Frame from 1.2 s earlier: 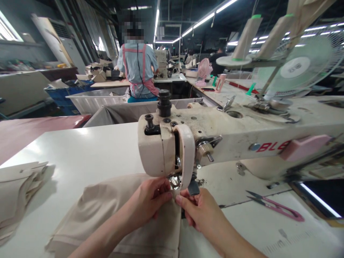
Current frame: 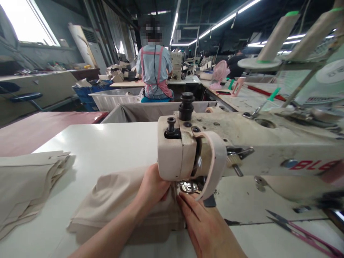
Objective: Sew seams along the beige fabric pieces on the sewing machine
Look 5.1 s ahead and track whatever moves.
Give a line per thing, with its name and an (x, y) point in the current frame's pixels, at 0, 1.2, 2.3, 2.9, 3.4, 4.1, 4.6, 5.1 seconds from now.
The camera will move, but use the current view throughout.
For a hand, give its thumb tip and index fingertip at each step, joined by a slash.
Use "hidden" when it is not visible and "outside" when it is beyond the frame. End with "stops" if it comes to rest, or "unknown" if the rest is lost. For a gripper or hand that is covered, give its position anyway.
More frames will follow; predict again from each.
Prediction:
beige fabric piece: (123, 202) (122, 190) (119, 189) (119, 187) (120, 187) (119, 187) (121, 180) (120, 194)
right hand: (192, 218)/(177, 199) (198, 223)/(177, 203) (201, 223)/(179, 200) (205, 221)/(184, 199) (201, 208)/(179, 195) (204, 211)/(186, 198) (200, 212)/(182, 201) (204, 215)/(185, 205)

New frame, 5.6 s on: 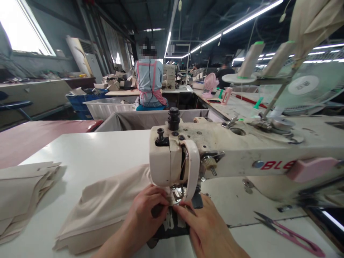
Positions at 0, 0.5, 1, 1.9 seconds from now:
beige fabric piece: (107, 206) (112, 199) (111, 197) (113, 195)
right hand: (192, 223)/(174, 210) (190, 217)/(175, 205) (188, 211)/(177, 206) (185, 210)/(175, 207)

